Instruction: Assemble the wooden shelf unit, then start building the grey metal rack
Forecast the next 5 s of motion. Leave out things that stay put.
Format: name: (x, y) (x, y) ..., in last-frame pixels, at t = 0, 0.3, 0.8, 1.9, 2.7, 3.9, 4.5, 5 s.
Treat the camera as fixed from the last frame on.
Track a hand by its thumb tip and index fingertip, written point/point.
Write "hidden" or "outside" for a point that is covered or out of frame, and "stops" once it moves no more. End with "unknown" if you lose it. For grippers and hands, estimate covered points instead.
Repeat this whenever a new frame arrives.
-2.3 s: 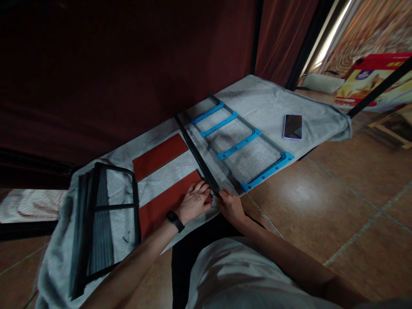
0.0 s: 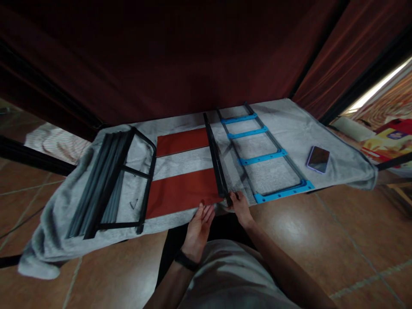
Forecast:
left hand: (203, 205)/(205, 204) (209, 197)/(212, 197) (210, 196)/(214, 196) (212, 195)/(215, 197) (215, 197)/(215, 198) stops

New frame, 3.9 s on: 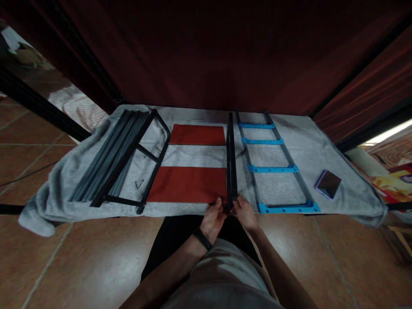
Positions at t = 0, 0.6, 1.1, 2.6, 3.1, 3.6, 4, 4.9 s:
wide red-brown wooden board: (188, 185) (188, 185) (188, 185) (190, 187) (190, 187) (197, 188) stops
left hand: (223, 197)/(222, 200) (223, 198)/(220, 199) (223, 197)/(220, 199) (225, 205)/(226, 205) (199, 186)/(200, 182) (192, 174)/(191, 171) (180, 190)/(179, 186) (143, 207)/(143, 205)

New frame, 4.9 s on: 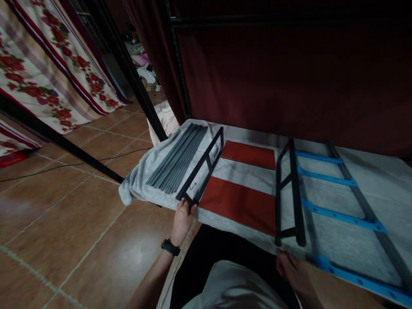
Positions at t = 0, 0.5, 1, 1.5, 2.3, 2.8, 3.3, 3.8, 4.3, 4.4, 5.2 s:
right hand: (277, 248)/(277, 266) (241, 197)/(239, 189) (228, 183)/(228, 183) (222, 184)/(229, 183) (224, 180)/(231, 185) stops

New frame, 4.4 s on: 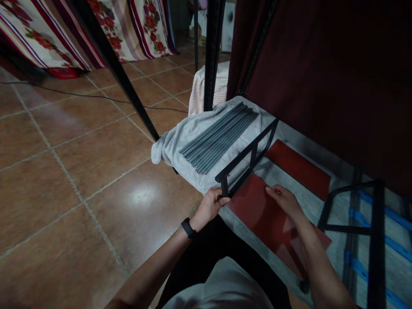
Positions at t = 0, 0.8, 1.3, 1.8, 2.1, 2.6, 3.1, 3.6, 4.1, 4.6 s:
black metal side frame: (252, 157) (249, 159) (245, 160) (244, 160) (245, 161) (246, 161) (255, 165) (253, 163) (255, 162) (264, 168)
left hand: (232, 199)/(232, 200) (231, 198)/(226, 203) (229, 198)/(224, 203) (230, 197)/(228, 202) (230, 199)/(226, 204) (231, 199)/(229, 203) (228, 202)/(232, 200) (221, 199)/(227, 198) (222, 201)/(225, 208) (223, 202)/(228, 206)
right hand: (267, 188)/(270, 197) (272, 189)/(276, 197) (276, 190)/(280, 197) (278, 191)/(282, 198) (275, 190)/(280, 198) (275, 190)/(280, 198) (265, 188)/(271, 196) (264, 188)/(266, 196) stops

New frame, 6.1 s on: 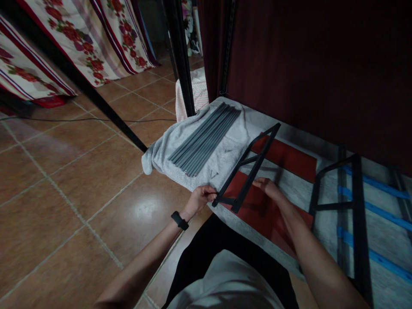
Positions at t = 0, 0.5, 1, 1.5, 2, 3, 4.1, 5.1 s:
black metal side frame: (249, 163) (249, 163) (249, 163) (249, 164) (249, 163) (241, 158) stops

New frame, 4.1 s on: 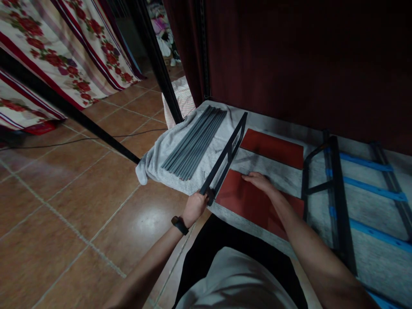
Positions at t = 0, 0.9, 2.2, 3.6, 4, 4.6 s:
black metal side frame: (323, 190) (323, 190) (323, 190) (323, 189) (329, 194) (338, 199)
wide red-brown wooden board: (259, 203) hidden hidden (261, 204) (269, 209) (272, 224)
left hand: (207, 200)/(209, 198) (206, 198)/(210, 197) (209, 198)/(211, 202) (221, 199)/(223, 195) (221, 198)/(220, 197) (224, 201)/(221, 199)

